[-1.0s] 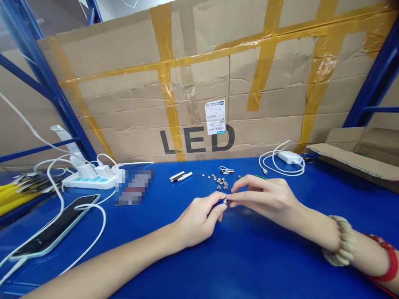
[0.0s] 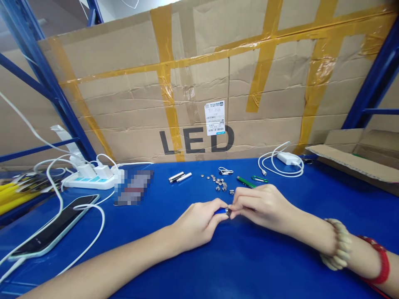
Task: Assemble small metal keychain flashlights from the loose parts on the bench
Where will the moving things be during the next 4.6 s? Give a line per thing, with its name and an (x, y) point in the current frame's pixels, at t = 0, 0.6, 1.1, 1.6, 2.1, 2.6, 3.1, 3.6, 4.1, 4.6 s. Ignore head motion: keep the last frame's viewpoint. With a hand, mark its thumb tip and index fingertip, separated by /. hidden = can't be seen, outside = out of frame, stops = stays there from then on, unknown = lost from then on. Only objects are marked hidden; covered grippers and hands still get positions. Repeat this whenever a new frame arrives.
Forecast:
blue flashlight tube with silver end: (222, 212) (221, 210) (221, 210) (222, 210) (221, 209) (221, 211) (219, 210) (218, 210) (218, 205) (218, 200)
left hand: (226, 214)/(232, 216) (224, 213)/(231, 212) (224, 212)/(230, 212) (224, 212)/(229, 215) (223, 211)/(228, 216) (225, 213)/(229, 215) (223, 212)/(223, 212) (225, 213)/(232, 208) (222, 207)/(229, 205) (219, 202)/(224, 203)
right hand: (232, 209)/(236, 211) (229, 209)/(236, 212) (229, 210)/(236, 213) (228, 215)/(233, 213) (225, 212)/(232, 208) (228, 214)/(233, 216) (225, 211)/(233, 213) (221, 207)/(235, 217) (220, 208)/(233, 215) (226, 203)/(228, 202)

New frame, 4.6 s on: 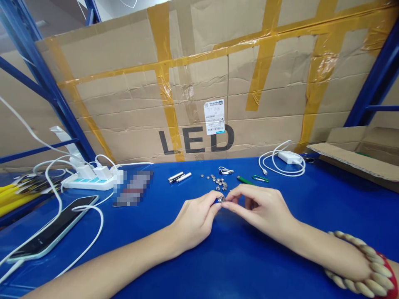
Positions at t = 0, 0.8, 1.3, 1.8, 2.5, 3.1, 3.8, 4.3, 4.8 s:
blue flashlight tube with silver end: (218, 200) (217, 201) (218, 200) (220, 200) (221, 208) stops
left hand: (219, 203)/(224, 204) (219, 203)/(225, 203) (220, 202)/(228, 201) (219, 202)/(230, 199) (220, 210)/(227, 212) (220, 209)/(228, 208) (221, 209)/(221, 213) (222, 210)/(222, 213) (223, 209)/(232, 202)
right hand: (225, 203)/(228, 202) (224, 202)/(227, 199) (226, 202)/(227, 203) (226, 201)/(231, 206) (223, 213)/(235, 215) (220, 211)/(239, 215) stops

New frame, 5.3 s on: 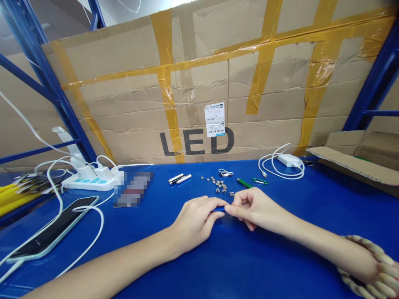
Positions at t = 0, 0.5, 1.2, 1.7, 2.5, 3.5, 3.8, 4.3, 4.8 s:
blue flashlight tube with silver end: (219, 208) (219, 207) (218, 201) (220, 203) (222, 212) (223, 216) (228, 226) (223, 218) (221, 213)
left hand: (222, 211)/(230, 209) (220, 210)/(228, 207) (218, 205)/(224, 203) (217, 207)/(224, 210) (222, 214)/(228, 216) (224, 218)/(226, 220) (229, 229)/(227, 231) (223, 218)/(221, 226) (225, 217)/(236, 210)
right hand: (221, 213)/(238, 215) (219, 209)/(237, 212) (227, 205)/(230, 206) (231, 205)/(224, 204) (221, 215)/(231, 217) (229, 225)/(233, 220) (233, 237)/(235, 227) (224, 221)/(237, 224) (221, 220)/(236, 225)

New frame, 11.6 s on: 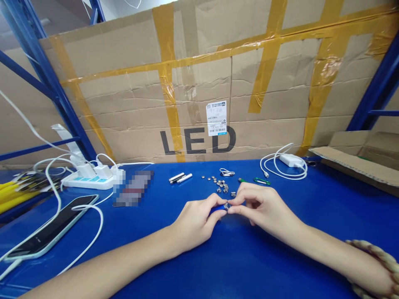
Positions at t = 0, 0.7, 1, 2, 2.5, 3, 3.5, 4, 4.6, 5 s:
blue flashlight tube with silver end: (220, 207) (219, 204) (219, 200) (220, 204) (219, 206) (221, 211) (225, 221) (227, 223) (222, 205) (214, 197)
left hand: (224, 210)/(229, 207) (222, 206)/(229, 204) (221, 203)/(225, 201) (222, 208)/(224, 204) (222, 211)/(223, 207) (221, 214)/(224, 212) (225, 223)/(229, 225) (228, 225)/(227, 234) (220, 207)/(228, 208) (214, 198)/(221, 202)
right hand: (226, 206)/(234, 212) (227, 206)/(230, 206) (223, 204)/(227, 201) (227, 208)/(229, 205) (226, 212)/(230, 211) (226, 216)/(232, 217) (227, 225)/(234, 230) (227, 224)/(240, 247) (224, 218)/(233, 228) (229, 207)/(224, 196)

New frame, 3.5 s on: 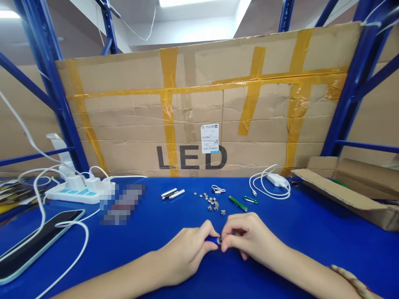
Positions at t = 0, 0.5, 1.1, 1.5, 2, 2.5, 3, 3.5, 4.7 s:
blue flashlight tube with silver end: (214, 240) (216, 242) (212, 223) (205, 215) (196, 206) (193, 211) (188, 207) (179, 196) (181, 194)
left hand: (214, 242)/(218, 244) (217, 244)/(216, 254) (210, 225)/(218, 226) (205, 216)/(211, 221) (201, 202)/(203, 214) (208, 211)/(197, 216) (205, 209)/(193, 212) (194, 197)/(180, 201) (197, 196)/(184, 200)
right hand: (216, 244)/(223, 250) (215, 243)/(228, 267) (213, 237)/(222, 248) (218, 226)/(214, 214) (241, 192)/(238, 185) (230, 208)/(226, 192) (225, 201)/(222, 196) (302, 163)/(302, 158) (348, 173)/(343, 176)

